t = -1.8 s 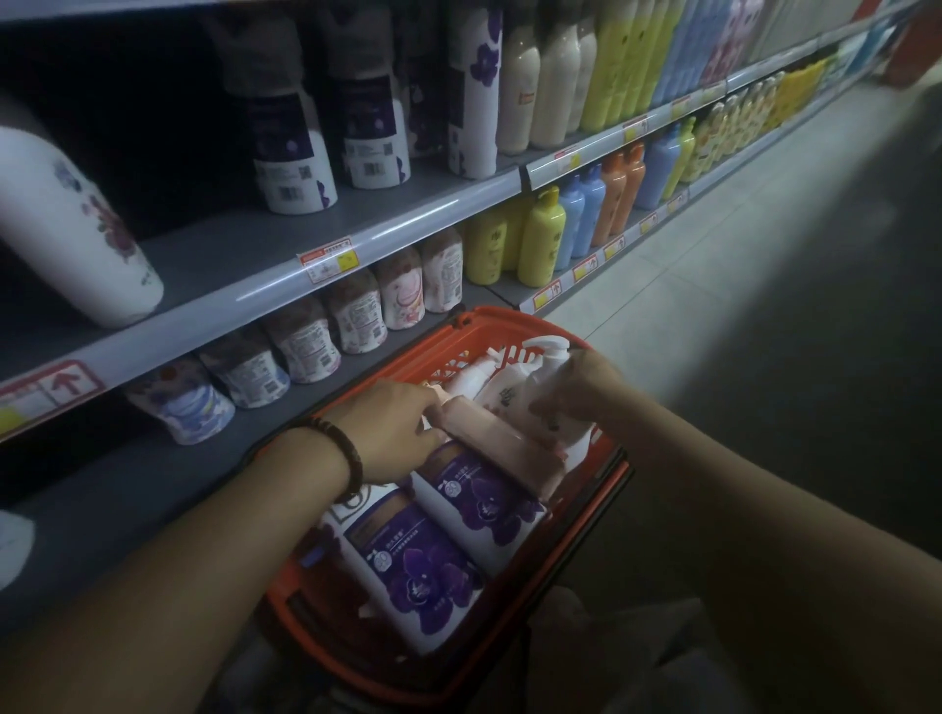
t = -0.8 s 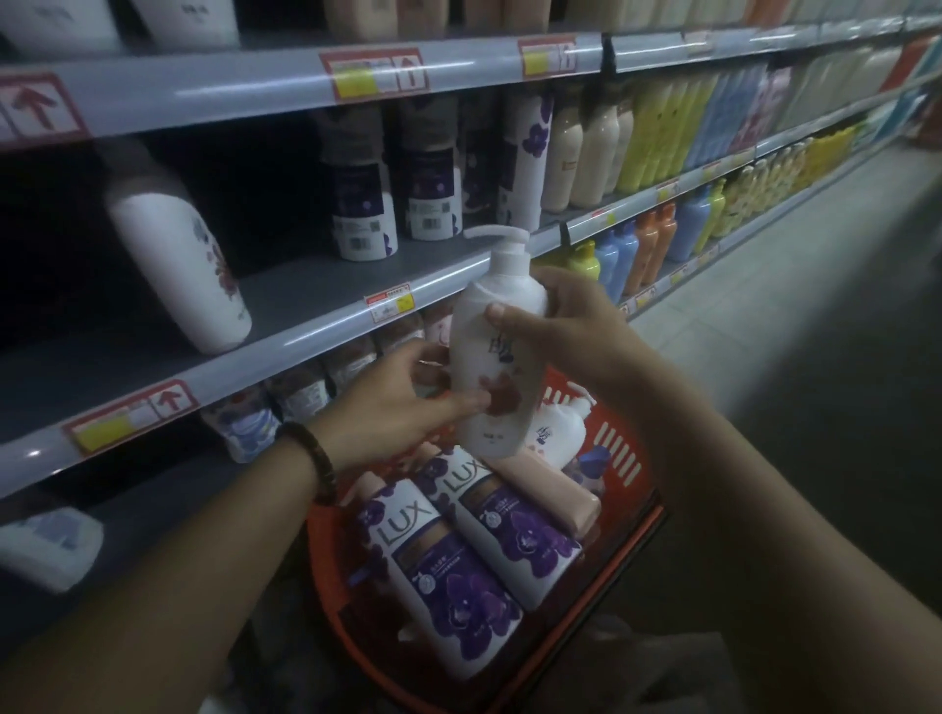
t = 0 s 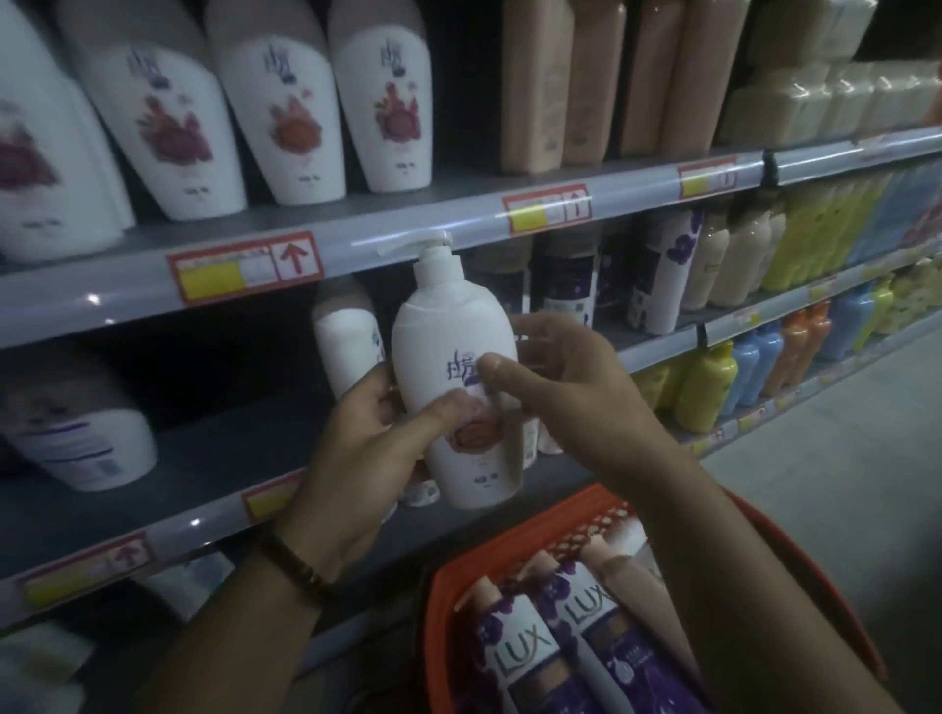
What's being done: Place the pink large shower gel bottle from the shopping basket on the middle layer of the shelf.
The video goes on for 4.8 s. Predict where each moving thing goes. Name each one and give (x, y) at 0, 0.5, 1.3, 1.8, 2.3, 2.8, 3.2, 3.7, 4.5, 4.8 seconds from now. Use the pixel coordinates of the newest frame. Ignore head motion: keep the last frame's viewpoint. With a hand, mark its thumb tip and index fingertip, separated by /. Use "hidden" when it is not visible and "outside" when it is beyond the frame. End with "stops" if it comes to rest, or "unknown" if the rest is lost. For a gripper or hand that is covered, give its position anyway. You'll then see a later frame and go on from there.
white pump bottle with orange floral label: (458, 386) (304, 255) (132, 49) (131, 78) (113, 66) (121, 78) stops
white pump bottle with orange floral label: (633, 545) (633, 545) (633, 545) (633, 545) (633, 545) (633, 545) (633, 545) (633, 545) (633, 545) (672, 558)
left hand: (468, 404)/(446, 359) (309, 273)/(288, 225) (130, 134)/(91, 32) (173, 163)/(141, 103) (163, 160)/(136, 121) (241, 199)/(209, 145) (398, 297)/(399, 252) (571, 422)/(575, 410) (658, 546)/(659, 534) (659, 555)/(662, 542)
right hand: (488, 361)/(497, 332) (375, 317)/(390, 259) (154, 111)/(187, 65) (170, 136)/(197, 92) (156, 146)/(207, 98) (315, 187)/(323, 175) (446, 274)/(441, 272) (620, 394)/(618, 397) (720, 570)/(732, 567) (672, 554)/(695, 569)

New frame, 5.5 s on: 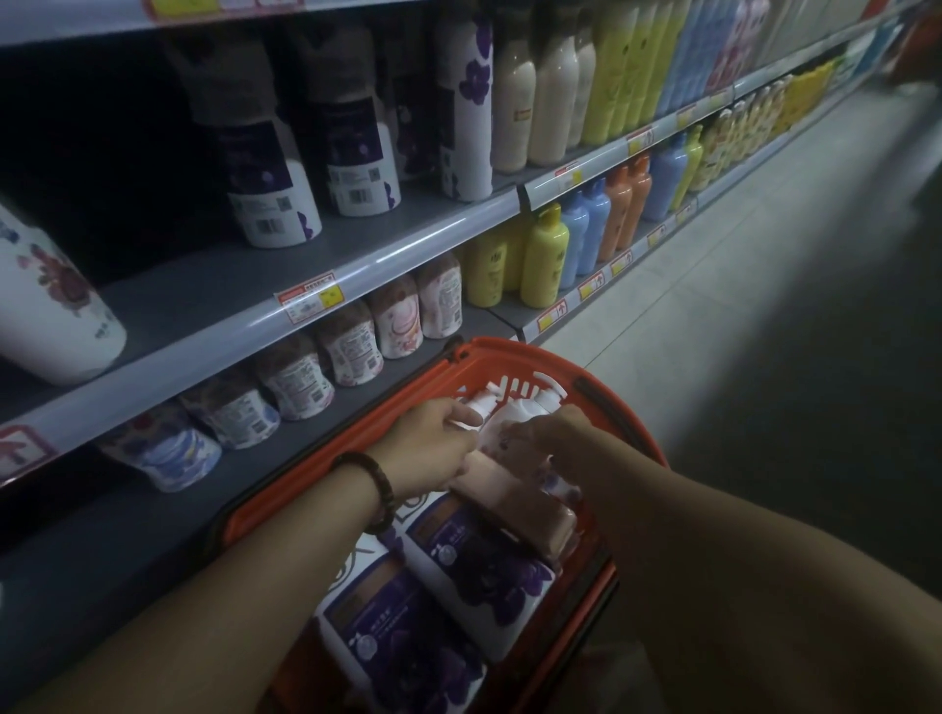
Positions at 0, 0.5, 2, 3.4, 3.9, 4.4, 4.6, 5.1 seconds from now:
white pump bottle with orange floral label: (515, 437) (512, 428) (387, 356) outside outside outside outside outside
left hand: (469, 432)/(482, 421) (475, 425)/(484, 417) (412, 358)/(386, 324) outside unknown
right hand: (493, 433)/(528, 436) (507, 418)/(527, 414) (388, 301)/(399, 294) outside outside outside outside outside

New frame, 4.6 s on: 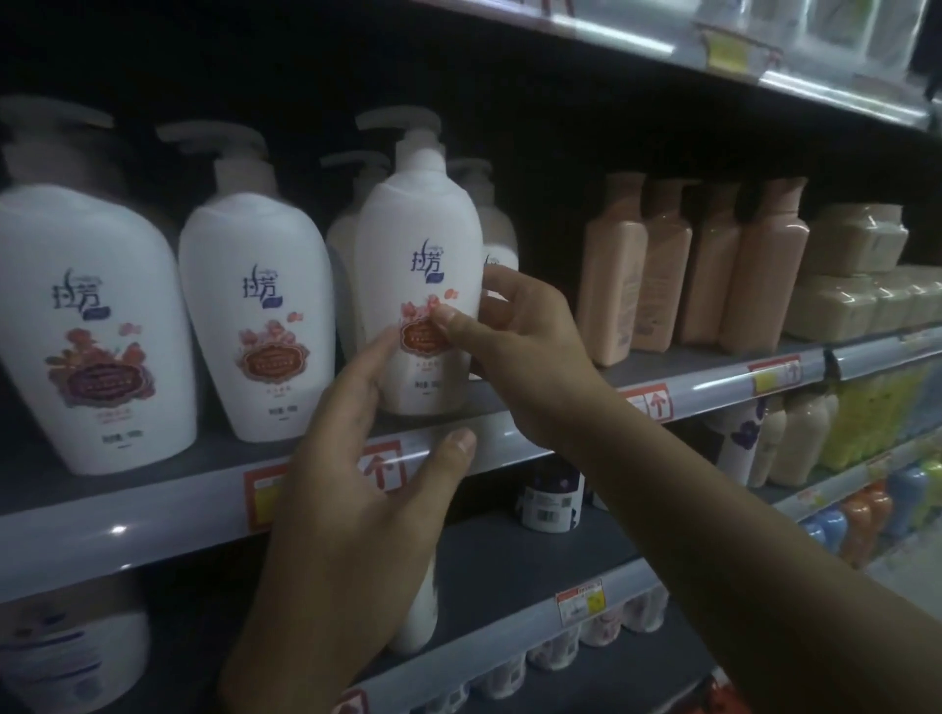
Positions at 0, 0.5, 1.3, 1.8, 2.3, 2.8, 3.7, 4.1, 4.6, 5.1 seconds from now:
white pump bottle with orange floral label: (418, 283) (397, 295) (397, 296) (396, 295) (389, 297) stops
left hand: (476, 441)/(419, 325) (466, 424)/(409, 330) (461, 431)/(387, 347) (460, 429)/(392, 341) (466, 429)/(432, 356) (533, 482)/(533, 444) (732, 703)/(724, 685) outside outside outside
right hand: (443, 313)/(443, 289) (420, 326)/(432, 299) (415, 377)/(430, 325) (415, 370)/(434, 322) (461, 365)/(478, 332) (536, 430)/(545, 397) (790, 684)/(786, 669) outside outside outside

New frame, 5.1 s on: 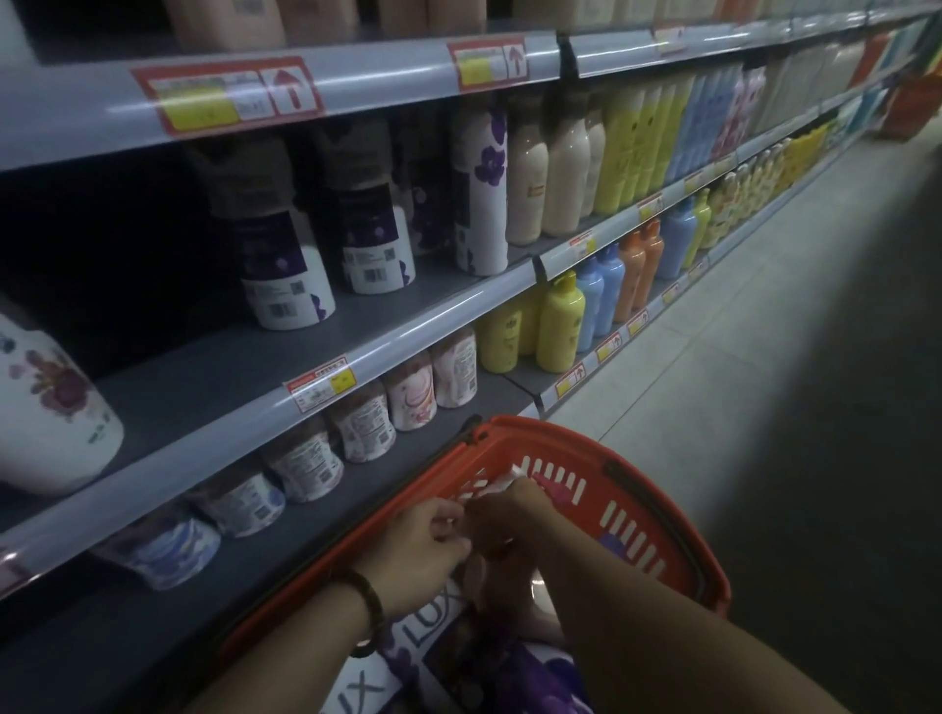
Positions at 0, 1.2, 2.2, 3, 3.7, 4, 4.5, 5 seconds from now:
white pump bottle with red floral label: (478, 523) (487, 511) (370, 481) (112, 393) outside outside outside outside
left hand: (460, 543)/(460, 510) (463, 512)/(464, 487) (408, 464)/(400, 426) (315, 491)/(142, 340) (156, 406)/outside outside outside outside
right hand: (466, 508)/(477, 499) (478, 487)/(509, 477) (400, 411)/(436, 386) (184, 337)/(241, 284) outside outside outside outside

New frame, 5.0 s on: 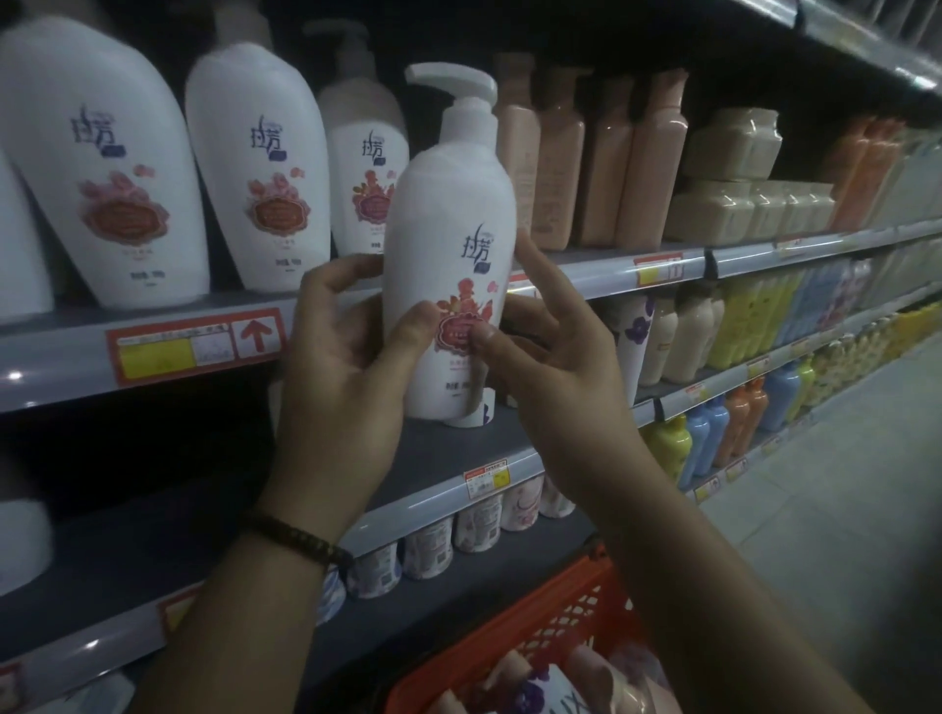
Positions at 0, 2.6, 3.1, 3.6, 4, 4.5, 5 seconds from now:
white pump bottle with red floral label: (447, 272) (381, 158) stops
left hand: (431, 308)/(392, 266) (428, 299)/(358, 169) unknown
right hand: (477, 327)/(513, 239) (412, 208)/(444, 128) (408, 235)/(439, 129) (445, 219)/(465, 169) (520, 290)/(522, 268) (588, 382)/(585, 371) (605, 245)/(604, 236)

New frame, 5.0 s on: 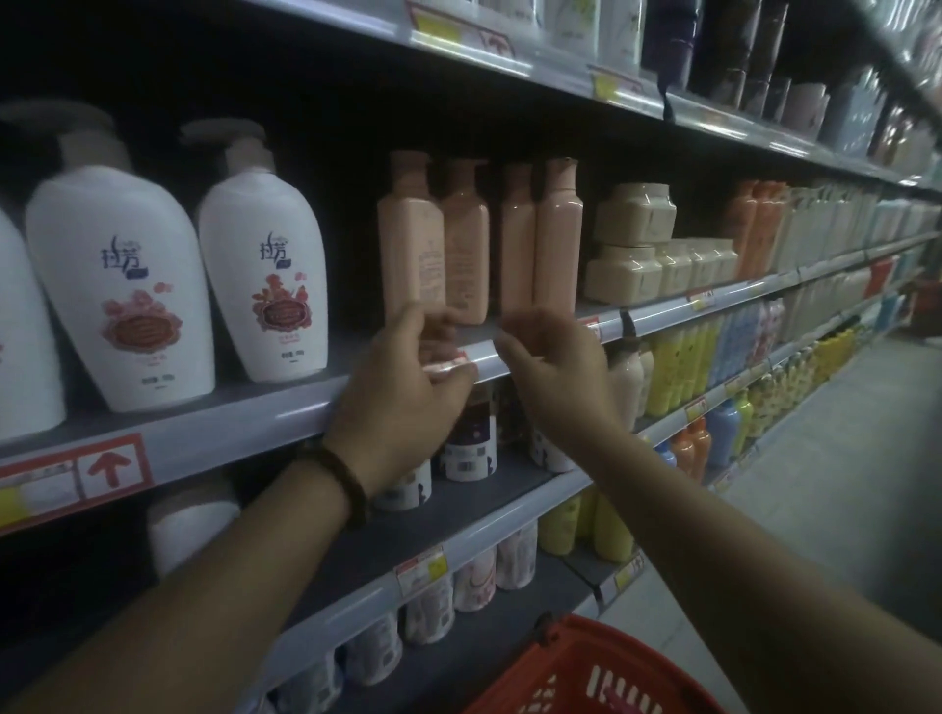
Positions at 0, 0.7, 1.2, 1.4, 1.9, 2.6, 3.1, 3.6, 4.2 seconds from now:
pink square pump bottle: (412, 247) (409, 241) (409, 243) (408, 242) (404, 242) (403, 240) (385, 238) (392, 240) (394, 240)
left hand: (475, 365)/(465, 322) (429, 263)/(360, 223) (414, 265)/(370, 231) (411, 263)/(375, 239) (437, 256)/(378, 230) (429, 265)/(373, 234) (390, 268)/(361, 243) (388, 267)/(371, 250) (404, 290)/(356, 241)
right hand: (503, 331)/(502, 321) (442, 265)/(444, 257) (433, 265)/(435, 269) (425, 266)/(436, 270) (424, 276)/(439, 273) (417, 302)/(426, 275) (404, 303)/(405, 291) (401, 298)/(418, 297) (462, 280)/(491, 272)

